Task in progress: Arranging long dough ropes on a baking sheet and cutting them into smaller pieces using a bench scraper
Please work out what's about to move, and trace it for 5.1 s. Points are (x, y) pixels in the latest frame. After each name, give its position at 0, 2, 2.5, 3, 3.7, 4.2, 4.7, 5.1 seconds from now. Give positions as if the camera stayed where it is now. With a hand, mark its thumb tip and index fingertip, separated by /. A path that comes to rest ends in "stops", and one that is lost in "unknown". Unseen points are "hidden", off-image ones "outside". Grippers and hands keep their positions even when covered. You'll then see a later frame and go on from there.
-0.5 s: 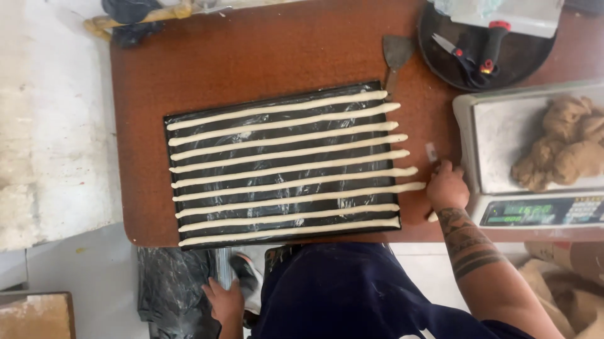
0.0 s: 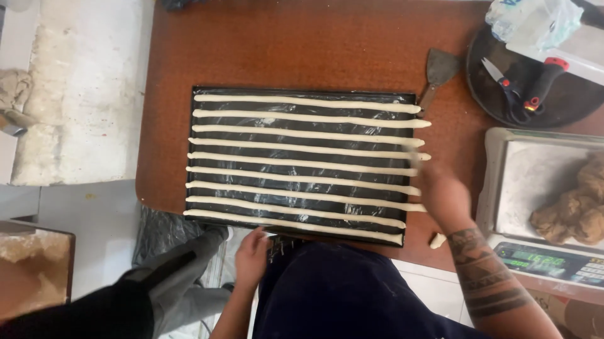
wooden-handled metal scraper: (437, 75) (284, 185) (280, 211) (245, 217) (243, 213) (245, 214) (243, 210) (242, 190)
metal ruler: (267, 234) (213, 221) (218, 220) stops
left hand: (263, 239)/(261, 229) (197, 217)/(202, 220) (200, 215)/(207, 217) stops
right hand: (428, 178)/(411, 148) (298, 231)/(300, 210) (282, 218)/(292, 195) (258, 219)/(258, 206) (257, 215)/(256, 202) (258, 215)/(258, 203) (257, 213)/(257, 200) (257, 192)/(256, 180)

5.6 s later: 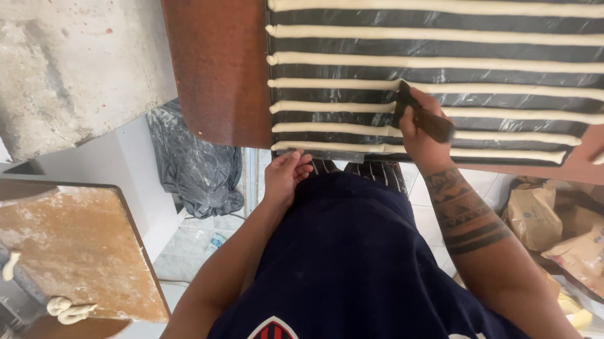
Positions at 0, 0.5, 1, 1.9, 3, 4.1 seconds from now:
wooden-handled metal scraper: (418, 113) (438, 70) (461, 42) outside outside (539, 163)
metal ruler: (326, 155) (327, 155) (325, 155) (328, 153) (412, 169) (438, 159)
left hand: (296, 152)/(301, 150) (298, 153)/(304, 152) (298, 152)/(304, 151) (300, 152)/(306, 152) (384, 161)/(387, 164) (413, 156)/(411, 155)
right hand: (409, 109)/(412, 91) (427, 64)/(434, 45) (447, 33)/(453, 13) outside (601, 115)/outside (530, 155)/(540, 143)

